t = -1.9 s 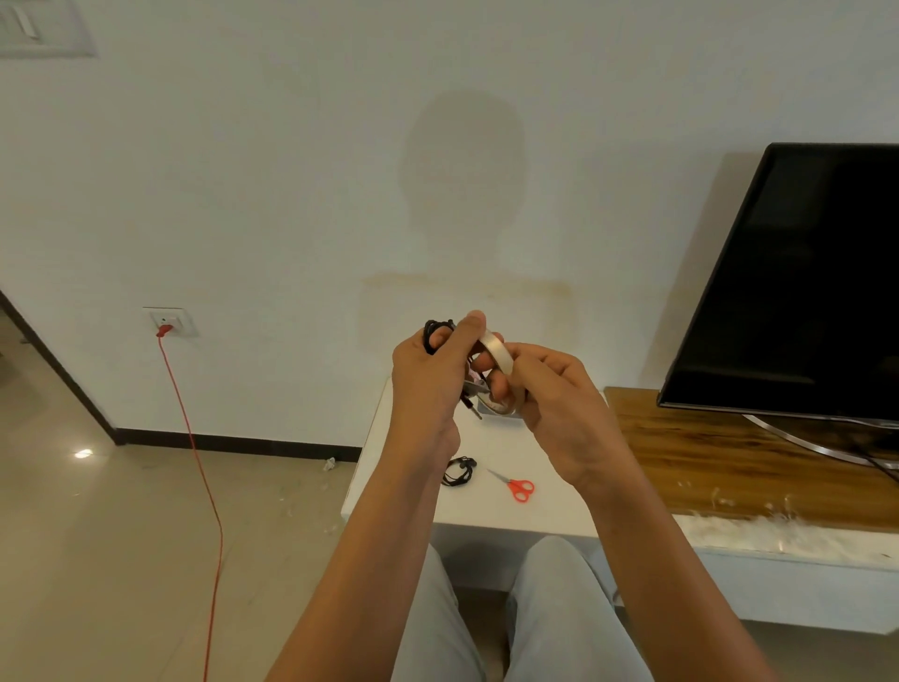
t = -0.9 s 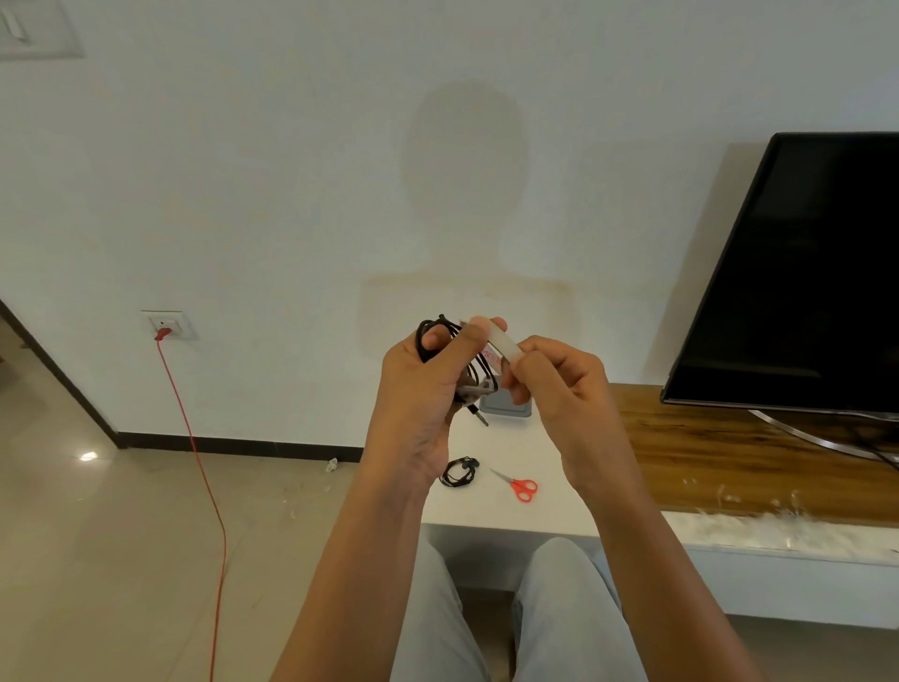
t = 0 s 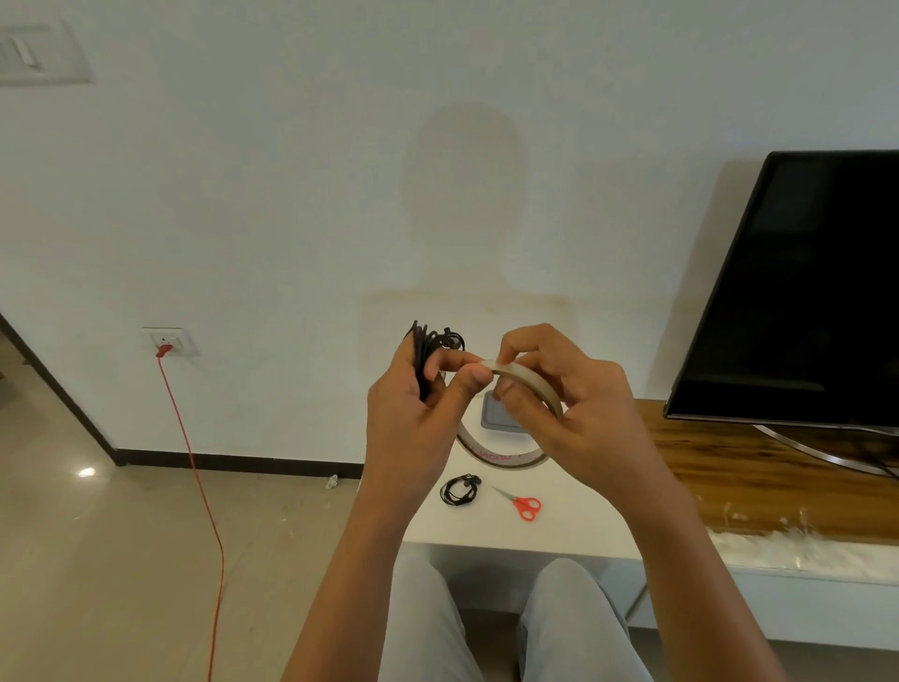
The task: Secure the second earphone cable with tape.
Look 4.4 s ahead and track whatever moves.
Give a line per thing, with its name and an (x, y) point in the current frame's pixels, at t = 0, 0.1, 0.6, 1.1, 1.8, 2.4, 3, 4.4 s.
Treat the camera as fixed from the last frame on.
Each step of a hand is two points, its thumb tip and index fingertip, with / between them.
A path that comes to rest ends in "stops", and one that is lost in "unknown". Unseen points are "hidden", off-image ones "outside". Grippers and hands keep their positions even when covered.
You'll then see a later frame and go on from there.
roll of tape: (508, 413) (512, 411) (512, 407) (516, 410) (492, 394) (514, 395) (511, 406) (508, 396)
coiled black earphone cable: (431, 354) (429, 352) (421, 356) (425, 355) (392, 353) (412, 345) (410, 368) (414, 367)
left hand: (480, 354)/(456, 365) (485, 355)/(463, 366) (476, 353)/(449, 369) (476, 353)/(453, 372) (443, 346)/(429, 356) (471, 346)/(452, 355) (461, 355)/(450, 382) (451, 359)/(455, 362)
right hand: (499, 379)/(500, 364) (499, 375)/(506, 362) (515, 369)/(527, 358) (500, 365)/(512, 353) (515, 357)/(509, 339) (498, 357)/(509, 334) (518, 362)/(522, 356) (530, 360)/(539, 354)

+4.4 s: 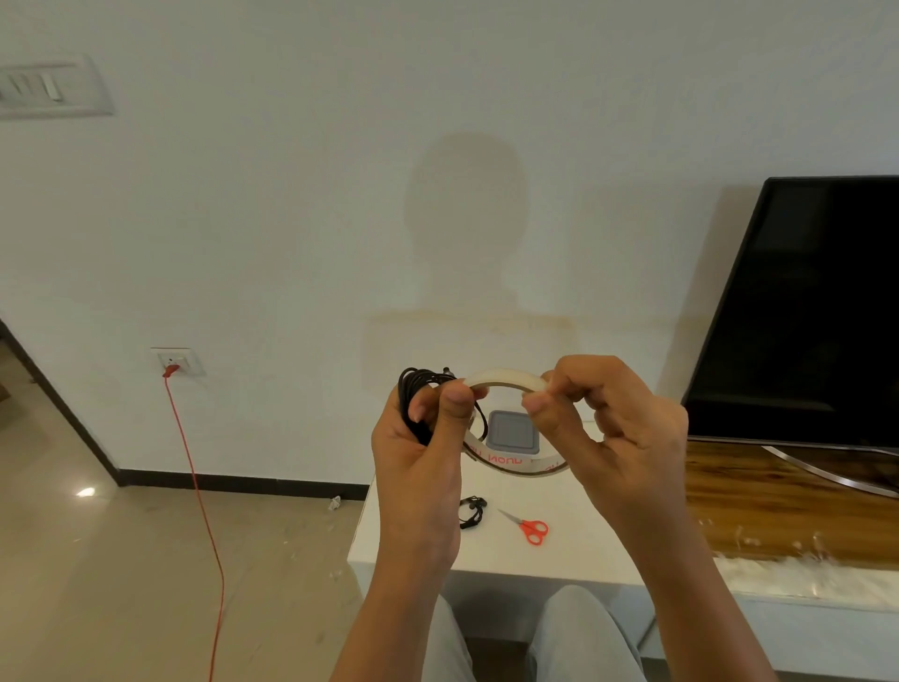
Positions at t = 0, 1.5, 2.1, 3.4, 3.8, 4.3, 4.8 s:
roll of tape: (517, 423) (523, 440) (533, 442) (548, 475) (555, 476) (511, 461) (505, 434)
coiled black earphone cable: (424, 394) (444, 392) (448, 394) (489, 442) (496, 446) (453, 422) (452, 421)
left hand: (461, 386)/(464, 389) (485, 390)/(469, 413) (491, 398)/(480, 418) (506, 441)/(513, 465) (509, 450)/(513, 466) (463, 432)/(452, 442) (451, 422)/(457, 430)
right hand: (539, 388)/(548, 382) (515, 407)/(522, 400) (525, 412)/(530, 395) (518, 438)/(522, 425) (523, 435)/(535, 417) (538, 422)/(546, 410) (538, 402)/(550, 393)

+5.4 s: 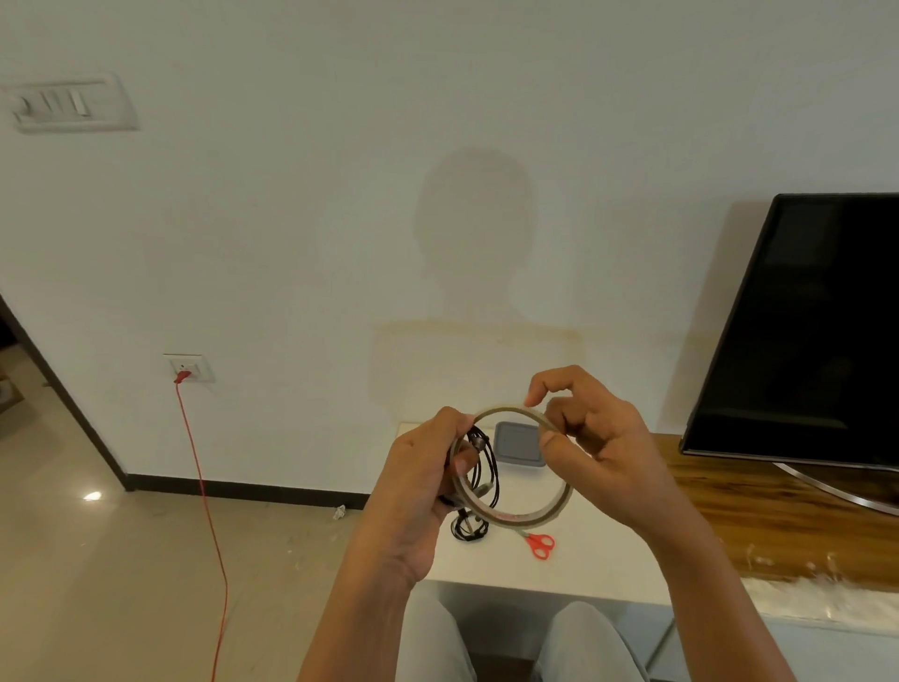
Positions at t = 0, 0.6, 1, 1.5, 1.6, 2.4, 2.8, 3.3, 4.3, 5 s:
roll of tape: (511, 467) (533, 492) (507, 458) (521, 463) (519, 458) (515, 472) (495, 456) (508, 462) (516, 455) (513, 453)
coiled black earphone cable: (476, 460) (477, 439) (448, 431) (460, 417) (458, 411) (462, 416) (437, 411) (446, 425) stops
left hand: (466, 418)/(472, 450) (505, 422)/(501, 445) (461, 406)/(462, 429) (495, 394)/(493, 433) (490, 388)/(479, 427) (498, 397)/(495, 427) (461, 386)/(456, 427) (469, 397)/(462, 442) (468, 395)/(483, 421) (468, 399)/(485, 432)
right hand: (541, 430)/(528, 407) (530, 441)/(502, 429) (522, 423)/(530, 408) (522, 414)/(527, 407) (519, 408)/(530, 402) (508, 418)/(518, 414) (515, 418)/(526, 414) (532, 419)/(535, 411) (537, 413)/(544, 409) (534, 417)/(541, 407)

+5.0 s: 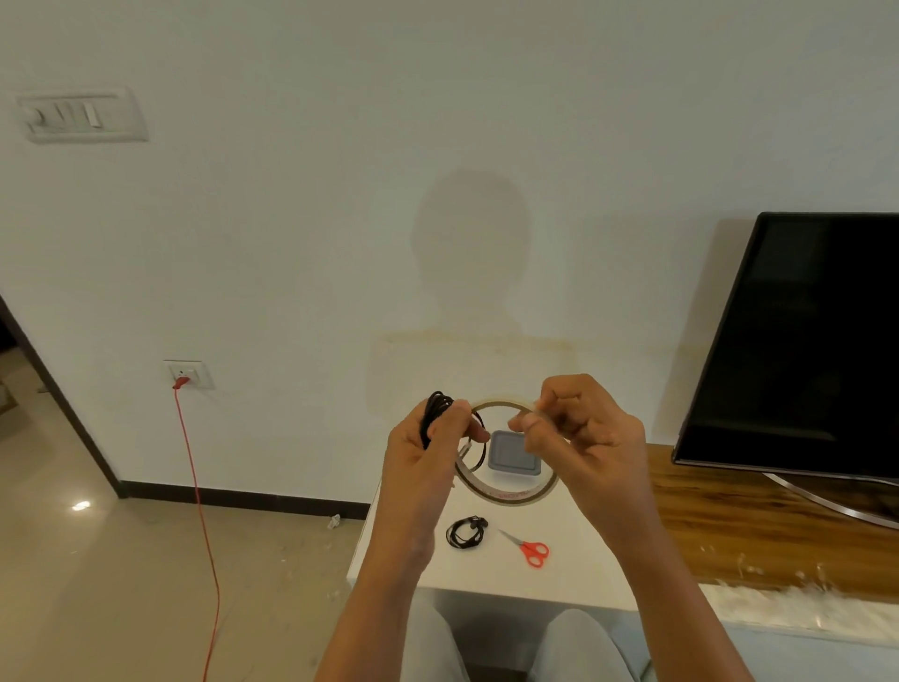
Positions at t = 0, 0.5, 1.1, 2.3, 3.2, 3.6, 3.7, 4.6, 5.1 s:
roll of tape: (506, 451) (532, 450) (536, 451) (544, 486) (543, 474) (539, 478) (539, 479) (545, 480) (523, 435)
coiled black earphone cable: (442, 420) (473, 423) (471, 428) (481, 450) (481, 439) (481, 453) (480, 455) (484, 460) (467, 434)
left hand: (464, 401)/(480, 432) (505, 432)/(472, 441) (500, 442)/(494, 453) (517, 444)/(517, 464) (518, 438)/(508, 459) (517, 448)/(509, 467) (516, 451)/(506, 469) (520, 449)/(519, 472) (499, 425)/(491, 443)
right hand: (526, 417)/(533, 407) (509, 447)/(531, 435) (517, 443)/(537, 434) (524, 450)/(520, 448) (523, 442)/(524, 430) (514, 462)/(522, 436) (513, 463)/(522, 438) (514, 467)/(526, 442) (540, 405)/(559, 396)

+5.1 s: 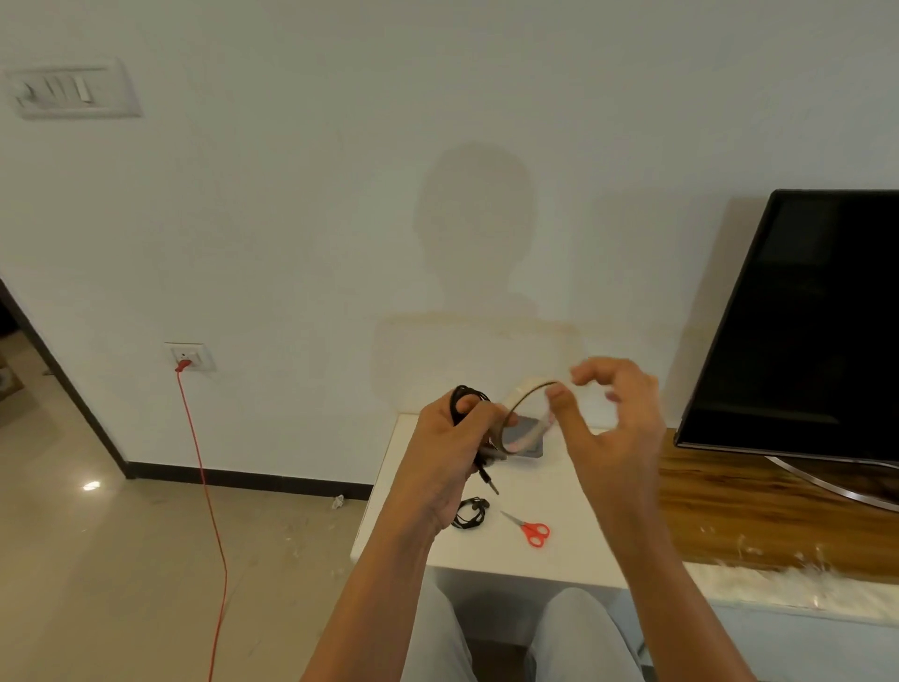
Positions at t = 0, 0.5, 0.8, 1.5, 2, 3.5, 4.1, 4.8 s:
roll of tape: (527, 416) (533, 395) (510, 423) (501, 425) (500, 424) (499, 424) (496, 429) (493, 437)
coiled black earphone cable: (469, 415) (458, 410) (455, 399) (450, 396) (448, 395) (447, 398) (445, 402) (443, 410)
left hand: (502, 406)/(494, 424) (504, 383)/(485, 422) (501, 384)/(479, 409) (493, 385)/(462, 411) (493, 383)/(466, 408) (491, 386)/(465, 410) (489, 392)/(464, 416) (486, 399)/(462, 424)
right hand: (545, 386)/(564, 377) (538, 394)/(518, 403) (518, 411)/(491, 422) (515, 406)/(487, 420) (510, 412)/(486, 417) (509, 414)/(487, 421) (505, 415)/(482, 422) (502, 418)/(480, 427)

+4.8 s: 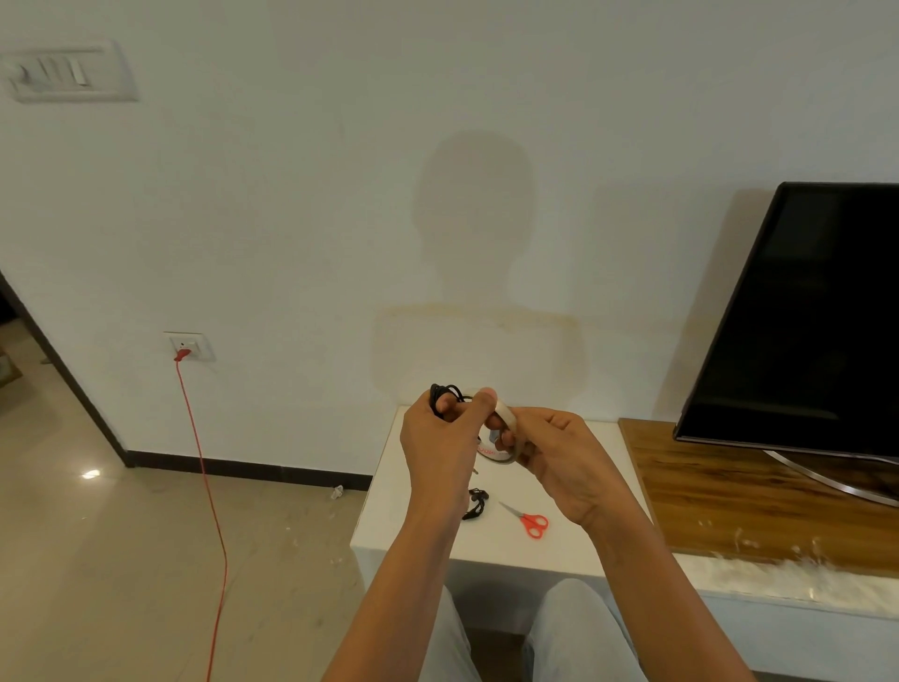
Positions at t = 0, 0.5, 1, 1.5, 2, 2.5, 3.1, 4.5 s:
roll of tape: (496, 429) (510, 435) (513, 423) (516, 436) (538, 502) (540, 501) (538, 510) (540, 500)
coiled black earphone cable: (445, 402) (430, 399) (458, 406) (465, 413) (469, 454) (465, 458) (467, 453) (493, 449)
left hand: (488, 391)/(464, 416) (481, 393)/(462, 409) (501, 409)/(484, 408) (493, 416)/(488, 412) (492, 453)/(481, 458) (469, 444)/(489, 463) (489, 450)/(499, 468) (499, 450)/(508, 463)
right hand: (505, 411)/(482, 419) (509, 425)/(504, 407) (506, 432)/(507, 408) (502, 432)/(497, 421) (500, 470)/(499, 471) (513, 445)/(511, 449) (502, 458)/(498, 466) (501, 454)/(505, 464)

